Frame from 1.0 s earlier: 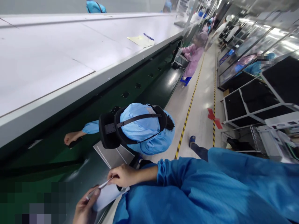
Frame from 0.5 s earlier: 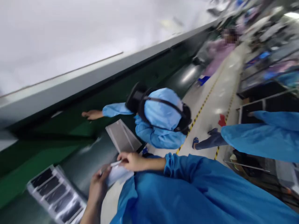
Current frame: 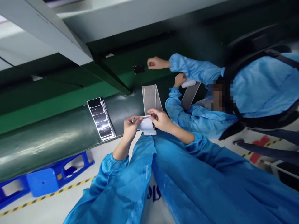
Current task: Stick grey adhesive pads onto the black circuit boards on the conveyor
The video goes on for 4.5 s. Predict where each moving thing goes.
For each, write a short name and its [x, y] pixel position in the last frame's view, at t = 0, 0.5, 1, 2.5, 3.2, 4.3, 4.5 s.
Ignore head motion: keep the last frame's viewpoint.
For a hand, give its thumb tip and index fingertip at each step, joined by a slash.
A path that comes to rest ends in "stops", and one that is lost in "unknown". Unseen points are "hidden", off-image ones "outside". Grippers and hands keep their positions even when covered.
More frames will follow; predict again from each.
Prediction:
white backing sheet with grey adhesive pads: [147, 126] [148, 128] [148, 129] [140, 117] stops
left hand: [144, 118]/[142, 120] [146, 119]/[145, 122] [146, 118]/[145, 121] [137, 109]/[136, 113] stops
right hand: [149, 118]/[147, 116] [147, 117]/[147, 118] [148, 116]/[149, 120] [151, 60]/[154, 59] [158, 62]/[157, 58] [170, 56]/[170, 57] [172, 56]/[171, 57]

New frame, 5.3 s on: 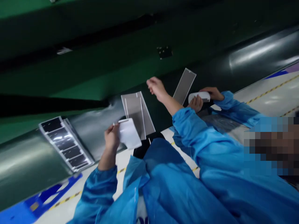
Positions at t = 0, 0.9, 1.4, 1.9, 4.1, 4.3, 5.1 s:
white backing sheet with grey adhesive pads: [129, 133] [163, 84] [170, 94] [174, 93] [174, 93] [174, 93] hidden
left hand: [120, 124]/[119, 126] [126, 133]/[121, 122] [131, 150]/[130, 144] unknown
right hand: [142, 90]/[148, 94] [195, 89]/[187, 88] [178, 116]/[175, 114] [153, 133]/[154, 126] outside outside outside

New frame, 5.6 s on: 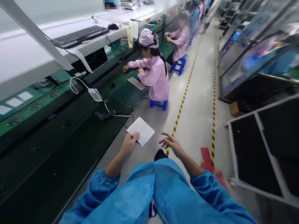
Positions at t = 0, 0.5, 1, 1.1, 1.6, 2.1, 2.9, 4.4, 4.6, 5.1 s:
white backing sheet with grey adhesive pads: [141, 131] [137, 84] [137, 78] [137, 78] [126, 82] [123, 83] [121, 89] [125, 96] stops
left hand: [141, 132]/[139, 132] [138, 81]/[139, 85] [135, 72]/[135, 76] [134, 73]/[134, 77] [122, 76]/[124, 80] [119, 82]/[121, 84] [116, 87]/[119, 90] [120, 94]/[123, 96] stops
right hand: [162, 137]/[160, 132] [144, 86]/[141, 85] [137, 75]/[136, 77] [136, 76]/[135, 78] [125, 80]/[124, 81] [121, 81]/[121, 81] [112, 84]/[110, 83] unknown

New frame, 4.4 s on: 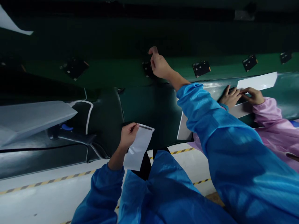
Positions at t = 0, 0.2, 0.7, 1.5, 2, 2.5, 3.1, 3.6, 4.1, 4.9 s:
white backing sheet with grey adhesive pads: [138, 147] [138, 147] [139, 148] [136, 149] [139, 144] [146, 145] [145, 145] [151, 145] [150, 144] [141, 146]

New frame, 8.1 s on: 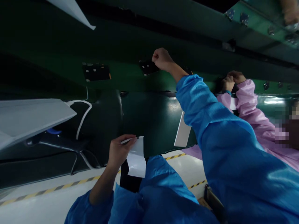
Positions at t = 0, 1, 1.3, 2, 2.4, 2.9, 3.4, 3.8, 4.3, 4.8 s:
white backing sheet with grey adhesive pads: [136, 157] [137, 155] [138, 152] [140, 148] [138, 145] [138, 146] [135, 147] [136, 147] [138, 147] [141, 148]
left hand: [137, 139]/[136, 138] [137, 137]/[136, 136] [135, 133]/[132, 130] [139, 129]/[136, 125] [136, 127]/[134, 124] [134, 129]/[133, 127] [131, 129]/[130, 127] [131, 130]/[130, 128] [132, 129]/[130, 126] [135, 129]/[135, 130]

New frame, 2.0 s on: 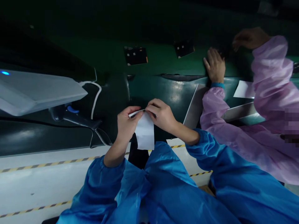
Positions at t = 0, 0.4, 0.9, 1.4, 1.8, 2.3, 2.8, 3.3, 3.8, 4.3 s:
white backing sheet with grey adhesive pads: [145, 130] [143, 127] [143, 128] [140, 129] [141, 129] [143, 128] [145, 129] [144, 131] [138, 129] [136, 132]
left hand: [144, 112]/[141, 109] [141, 110]/[139, 107] [139, 112]/[139, 110] [136, 112]/[136, 110] [137, 113]/[136, 111] [138, 111]/[136, 110] [140, 112]/[140, 113] [140, 112]/[140, 113] [129, 111]/[130, 113] [126, 118]/[126, 117]
right hand: [149, 109]/[146, 114] [146, 108]/[141, 106] [159, 52]/[156, 53] [164, 51]/[161, 52] [167, 52]/[167, 52] [143, 105]/[142, 104] [148, 109]/[146, 112] [147, 110]/[144, 113] [135, 98]/[132, 96] [137, 94]/[134, 91]

